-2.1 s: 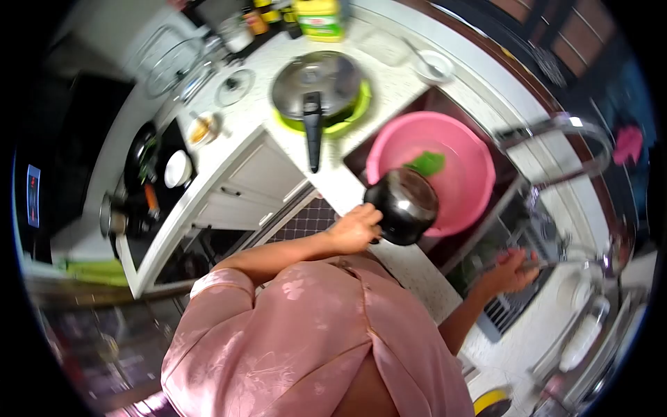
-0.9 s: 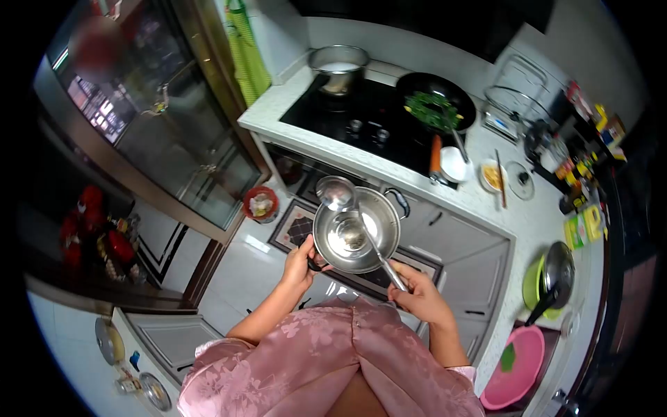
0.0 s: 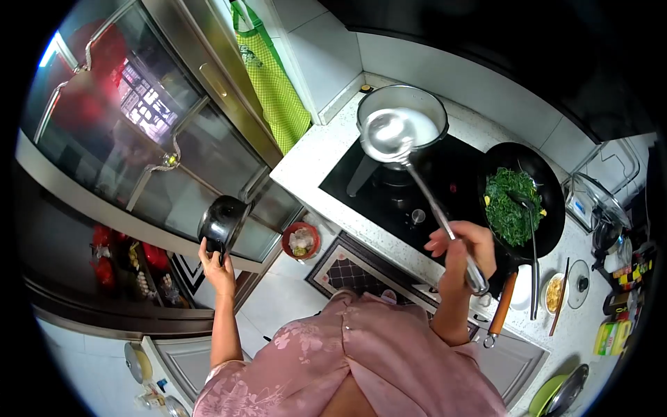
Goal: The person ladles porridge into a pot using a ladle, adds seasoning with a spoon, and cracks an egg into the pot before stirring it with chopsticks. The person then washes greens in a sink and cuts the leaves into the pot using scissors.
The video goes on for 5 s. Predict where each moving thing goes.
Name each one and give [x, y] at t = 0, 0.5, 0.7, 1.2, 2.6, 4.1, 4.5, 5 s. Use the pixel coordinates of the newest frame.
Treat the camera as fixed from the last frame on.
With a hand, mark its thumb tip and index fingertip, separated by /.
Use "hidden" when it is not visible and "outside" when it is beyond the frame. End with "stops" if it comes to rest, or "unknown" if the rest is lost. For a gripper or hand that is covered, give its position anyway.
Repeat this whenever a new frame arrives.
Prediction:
small steel pot with black handles: [223, 225] [255, 164] [281, 149] [306, 141] [311, 132] [317, 124] [316, 125] [314, 130]
steel ladle: [419, 185] [410, 122] [400, 119] [425, 124] [421, 131] [397, 91] [398, 113] [384, 121]
left hand: [224, 254]/[221, 255] [215, 175]/[220, 186] [238, 151]/[239, 165] [264, 145]/[265, 156] [274, 139]/[279, 146] [284, 140]/[284, 145] [281, 139]/[282, 146] [280, 144]/[280, 150]
right hand: [453, 236]/[453, 229] [420, 144]/[421, 143] [397, 145]/[397, 141] [443, 112]/[441, 128] [461, 133]/[453, 148] [443, 91]/[434, 100] [404, 132]/[406, 131] [393, 125]/[398, 132]

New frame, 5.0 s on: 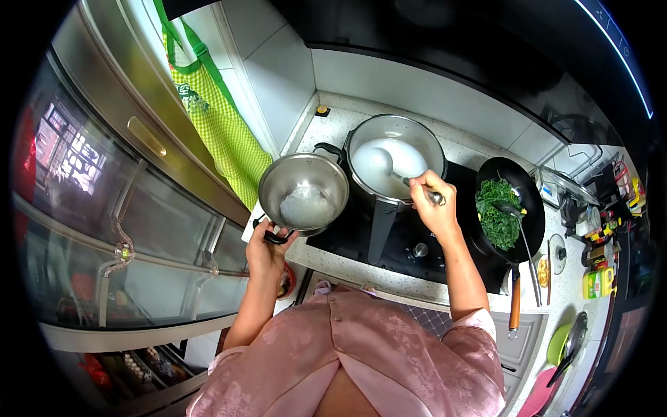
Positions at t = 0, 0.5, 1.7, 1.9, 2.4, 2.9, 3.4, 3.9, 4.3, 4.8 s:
steel ladle: [399, 178] [422, 182] [352, 211] [399, 177] [413, 193] [430, 180] [436, 173] [355, 200] [351, 200] [418, 172]
right hand: [412, 184]/[417, 190] [470, 174]/[463, 188] [390, 238]/[393, 238] [466, 185]/[454, 189] [433, 196]/[435, 203] [481, 177]/[472, 185] [493, 169]/[483, 176] [399, 201]/[399, 207] [393, 220]/[395, 220] [450, 181]/[449, 187]

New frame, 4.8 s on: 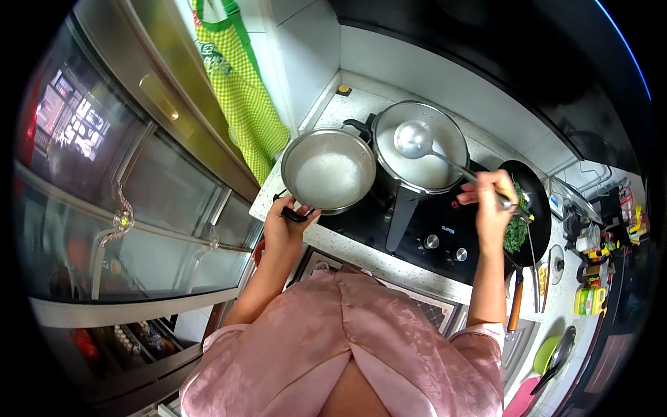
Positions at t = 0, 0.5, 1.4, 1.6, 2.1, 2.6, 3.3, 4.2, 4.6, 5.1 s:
small steel pot with black handles: [328, 171] [327, 170] [326, 189] [327, 189] [330, 190] stops
steel ladle: [451, 163] [431, 163] [450, 170] [454, 168] [459, 164] [410, 177] [388, 192] [459, 180] [451, 173] [451, 162]
left hand: [289, 197]/[289, 206] [286, 195]/[285, 205] [291, 212]/[297, 218] [295, 215]/[300, 220] [297, 212]/[305, 226] stops
right hand: [482, 176]/[479, 182] [471, 159]/[466, 170] [504, 169]/[495, 177] [511, 170]/[501, 177] [520, 168]/[509, 175] [486, 173]/[475, 180] [452, 195]/[442, 202] [475, 207]/[477, 203] [473, 155]/[473, 171] [452, 199]/[459, 196]

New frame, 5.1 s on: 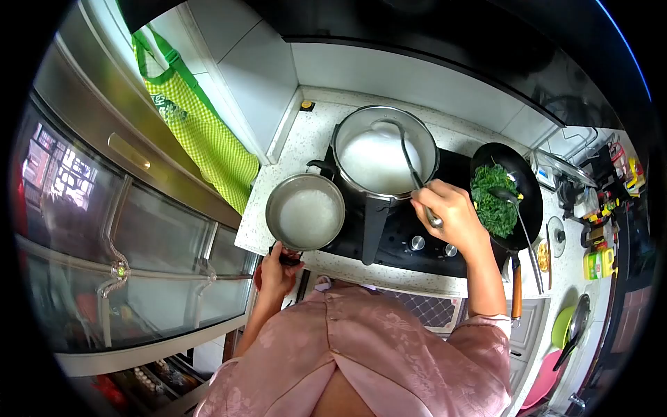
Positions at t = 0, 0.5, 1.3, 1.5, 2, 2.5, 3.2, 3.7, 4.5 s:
small steel pot with black handles: [305, 212] [305, 212] [304, 212] [303, 212] [298, 211] [296, 212] [292, 204] [295, 207] [297, 210]
steel ladle: [409, 167] [390, 184] [378, 187] [377, 184] [380, 179] [380, 168] [399, 172] [408, 174] [411, 169]
left hand: [277, 243]/[286, 252] [278, 243]/[285, 252] [266, 239]/[277, 247] [264, 237]/[273, 246] [261, 230]/[266, 241] [261, 231]/[267, 240] [252, 216]/[261, 234] [238, 216]/[253, 237] [244, 225]/[259, 243]
right hand: [417, 205]/[424, 201] [404, 205]/[411, 206] [403, 214]/[407, 208] [399, 217]/[405, 206] [399, 211]/[409, 200] [394, 174]/[398, 174] [432, 199]/[436, 196] [432, 203]/[436, 200] [452, 170]/[451, 177]

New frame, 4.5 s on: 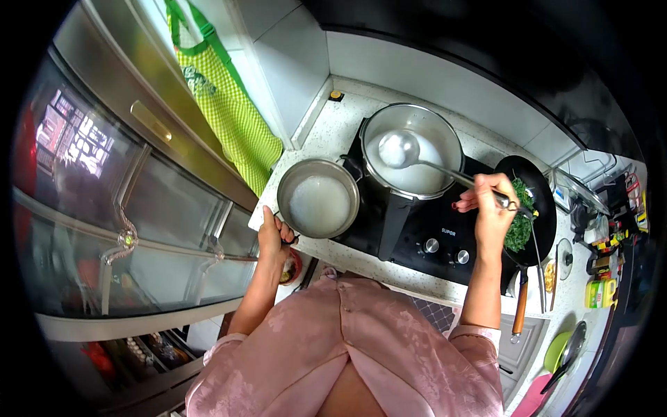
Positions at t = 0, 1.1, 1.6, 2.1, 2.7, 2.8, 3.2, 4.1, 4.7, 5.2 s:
small steel pot with black handles: [318, 198] [317, 203] [314, 231] [370, 312] [537, 368] [567, 341] [581, 298] stops
steel ladle: [441, 170] [429, 173] [423, 184] [426, 197] stops
black wok of greens with wooden handle: [525, 211] [525, 211] [525, 211] [525, 211] [525, 211] [525, 211] [525, 211] [525, 211] [528, 220] [536, 244]
left hand: [262, 207]/[276, 227] [267, 213]/[275, 233] [261, 225]/[260, 248] [316, 277]/[307, 302] [530, 356]/[520, 373] [559, 333]/[553, 349] [579, 290]/[577, 300] [526, 349]/[519, 356] [526, 294]/[527, 304] [509, 328]/[506, 327]
right hand: [480, 177]/[478, 183] [477, 207]/[474, 206] [437, 231]/[452, 212] [427, 304]/[422, 311] outside/[511, 412] outside/[491, 413] outside/[453, 416] [509, 372]/[501, 375] [504, 336]/[500, 339] [496, 346]/[493, 348]

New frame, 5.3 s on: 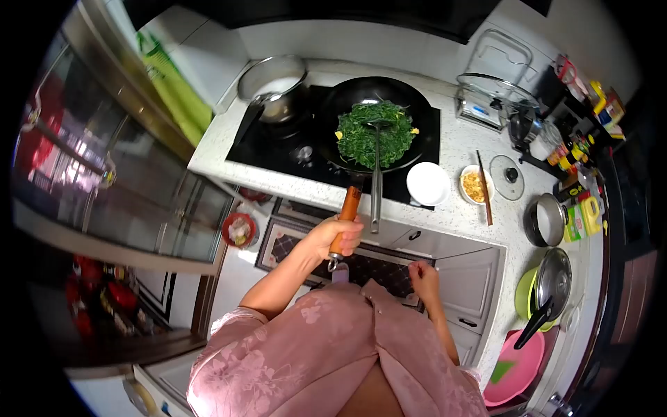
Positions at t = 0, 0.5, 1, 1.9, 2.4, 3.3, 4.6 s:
small steel pot with black handles: [546, 220] [546, 220] [546, 220] [546, 220] [546, 220] [544, 221] [534, 210]
black wok of greens with wooden handle: [375, 125] [261, 233] [187, 170] [207, 137] stops
left hand: [360, 225]/[355, 222] [288, 340]/[282, 336] [208, 237]/[207, 238] [217, 195]/[217, 196] [200, 201]/[222, 195] [539, 213]/[535, 224] [534, 196]/[534, 201]
right hand: [412, 266]/[413, 269] [386, 273]/[388, 274] [354, 247]/[357, 248] [337, 235]/[341, 237] [360, 247]/[364, 250] [499, 288]/[496, 290] [563, 201]/[563, 209]

